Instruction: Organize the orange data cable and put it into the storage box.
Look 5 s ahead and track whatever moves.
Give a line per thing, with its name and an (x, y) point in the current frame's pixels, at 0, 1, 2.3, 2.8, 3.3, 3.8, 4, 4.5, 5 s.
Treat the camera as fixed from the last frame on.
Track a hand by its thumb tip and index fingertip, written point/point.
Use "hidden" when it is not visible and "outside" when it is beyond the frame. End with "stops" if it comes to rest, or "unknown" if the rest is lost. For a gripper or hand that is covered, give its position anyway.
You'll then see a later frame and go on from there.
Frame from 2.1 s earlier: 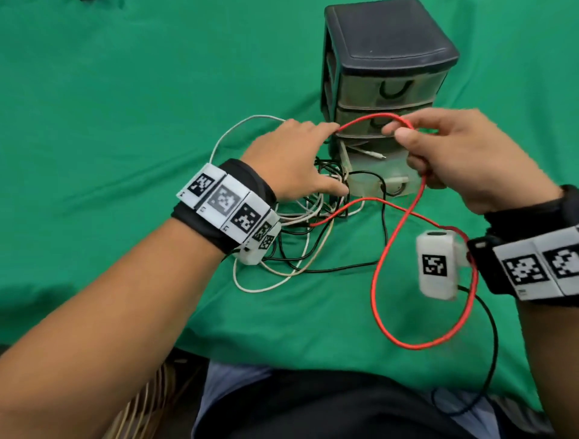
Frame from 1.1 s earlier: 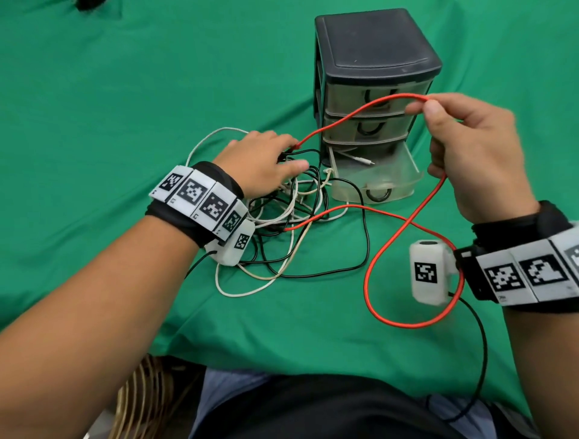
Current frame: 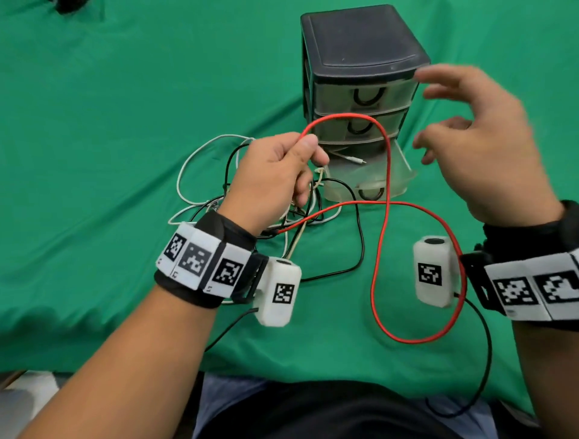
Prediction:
orange data cable: (387, 203) (378, 214) (347, 169) (339, 186) (355, 204) (343, 213) (336, 148) (336, 172) (387, 135)
left hand: (307, 137)/(322, 164) (381, 258)/(385, 240) (337, 183)/(337, 183) (354, 145)/(343, 179) (378, 167)/(369, 213) (340, 54)/(363, 108) (316, 25)/(354, 44) (354, 129)/(328, 154) (368, 135)/(317, 184)
right hand: (425, 136)/(414, 72) (371, 89)/(357, 95) (316, 170)/(305, 137) (360, 145)/(346, 120) (362, 135)/(365, 142) (357, 145)/(341, 171) (341, 160)/(321, 178) (340, 180)/(336, 183) (378, 134)/(379, 130)

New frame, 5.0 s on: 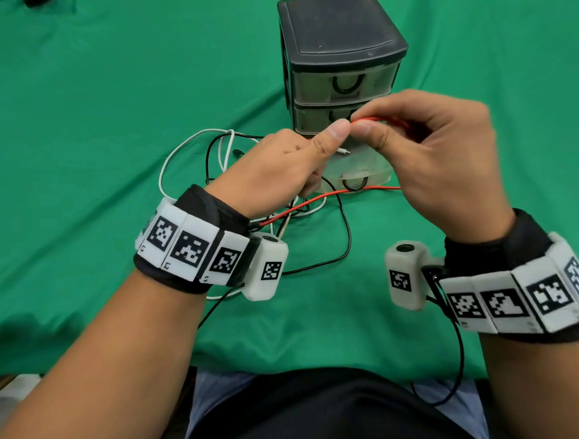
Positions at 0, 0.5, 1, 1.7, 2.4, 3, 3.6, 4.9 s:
orange data cable: (364, 120) (333, 108) (316, 66) (376, 146) (309, 141) (297, 86) (298, 139) (287, 94)
left hand: (345, 121)/(295, 174) (375, 108)/(320, 150) (357, 78)/(356, 91) (352, 125)/(309, 199) (324, 109)/(299, 169) (328, 79)/(330, 118) (332, 126)/(301, 180) (295, 51)/(307, 92)
right hand: (354, 119)/(355, 116) (348, 115)/(344, 155) (293, 179)/(300, 209) (335, 160)/(338, 158) (333, 115)/(315, 127) (301, 178)/(312, 199) (316, 186)/(330, 201) (302, 154)/(299, 198)

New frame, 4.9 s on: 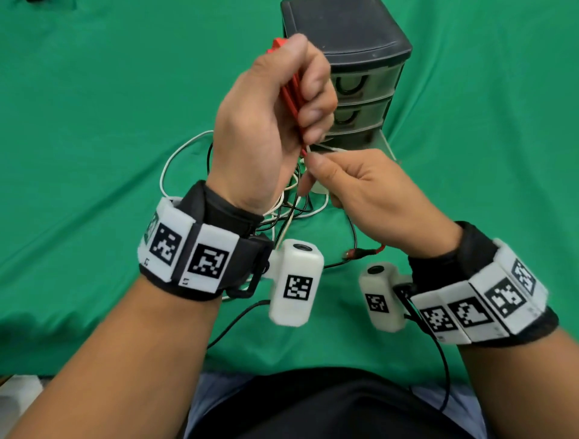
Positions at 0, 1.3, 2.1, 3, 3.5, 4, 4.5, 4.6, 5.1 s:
orange data cable: (291, 95) (309, 181) (316, 162) (331, 170) (323, 153) (321, 155) (333, 149) (330, 148) (324, 134)
left hand: (301, 52)/(312, 94) (340, 133)/(295, 194) (320, 126)/(294, 169) (326, 111)/(313, 161) (290, 94)/(304, 139) (292, 103)/(306, 146) (305, 91)/(320, 152) (300, 96)/(319, 153) (302, 93)/(309, 141)
right hand: (305, 156)/(301, 200) (313, 162)/(310, 168) (308, 169)/(326, 145) (345, 106)/(347, 108) (333, 117)/(335, 117) (328, 171)/(338, 121) (331, 181)/(338, 125) (320, 178)/(327, 123) (314, 150)/(317, 128)

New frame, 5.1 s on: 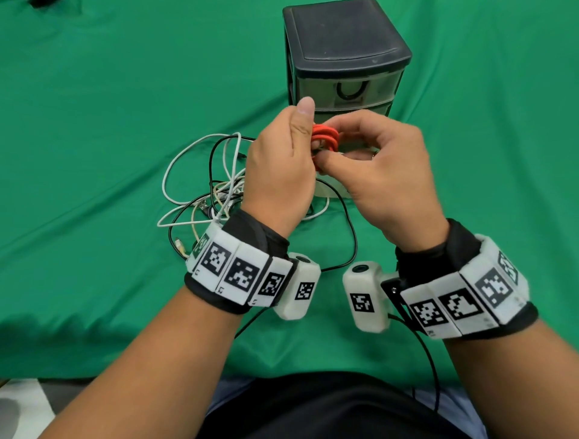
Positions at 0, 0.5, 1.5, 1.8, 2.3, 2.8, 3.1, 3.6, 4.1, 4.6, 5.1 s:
orange data cable: (326, 139) (341, 152) (325, 145) (321, 149) (322, 162) (302, 155) (327, 146) (330, 155) (330, 153) (329, 163) (332, 167)
left hand: (304, 99)/(310, 145) (331, 120)/(326, 150) (306, 112)/(301, 151) (300, 106)/(299, 150) (304, 115)/(290, 162) (287, 99)/(275, 154) (301, 96)/(304, 136) (313, 111)/(320, 144) (310, 108)/(319, 138) (318, 114)/(323, 153) (319, 119)/(331, 156)
right hand: (316, 154)/(318, 132) (327, 168)/(312, 154) (310, 161)/(326, 151) (306, 170)/(321, 180) (310, 192)/(333, 200) (325, 183)/(337, 180) (340, 149)/(329, 131) (333, 176)/(316, 168) (334, 165)/(319, 156) (340, 175)/(318, 165) (340, 177)/(324, 173)

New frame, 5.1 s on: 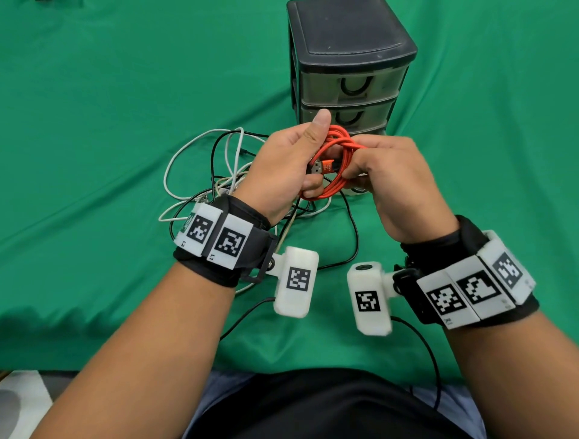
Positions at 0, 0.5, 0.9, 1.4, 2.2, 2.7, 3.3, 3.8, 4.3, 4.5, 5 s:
orange data cable: (335, 163) (343, 165) (336, 161) (339, 163) (348, 174) (337, 178) (377, 141) (364, 133) (339, 147) (338, 154) (339, 154)
left hand: (322, 114)/(334, 151) (331, 130)/(339, 153) (326, 123)/(330, 156) (323, 133)/(341, 149) (344, 138)/(343, 170) (322, 148)/(329, 156) (325, 162)/(331, 150) (342, 182)/(338, 169) (343, 188)/(339, 173) stops
right hand: (343, 172)/(327, 169) (351, 173)/(333, 167) (332, 167)/(323, 162) (315, 176)/(334, 145) (327, 173)/(345, 156) (320, 173)/(343, 154) (383, 131)/(387, 119) (368, 136)/(358, 127) (355, 146)/(352, 143) (358, 153)/(351, 156) (342, 162)/(355, 158)

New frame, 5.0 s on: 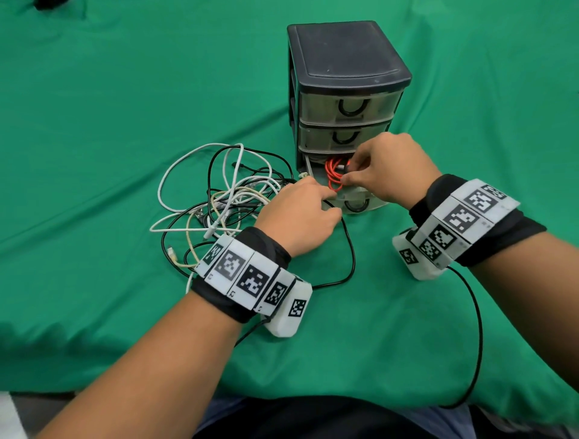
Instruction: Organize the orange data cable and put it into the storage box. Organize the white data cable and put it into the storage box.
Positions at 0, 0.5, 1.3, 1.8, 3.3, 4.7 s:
white data cable: (232, 186) (232, 186) (232, 186) (223, 176) (234, 154) (235, 184)
left hand: (339, 205)/(336, 191) (341, 204)/(340, 192) (340, 200)/(338, 192) (307, 186)/(317, 182) (282, 244)/(305, 221) (186, 201)/(180, 200)
right hand: (338, 180)/(351, 177) (327, 191)/(347, 171) (353, 162)/(343, 162) (321, 184)/(312, 181) (276, 157)/(269, 157) (300, 180)/(288, 173)

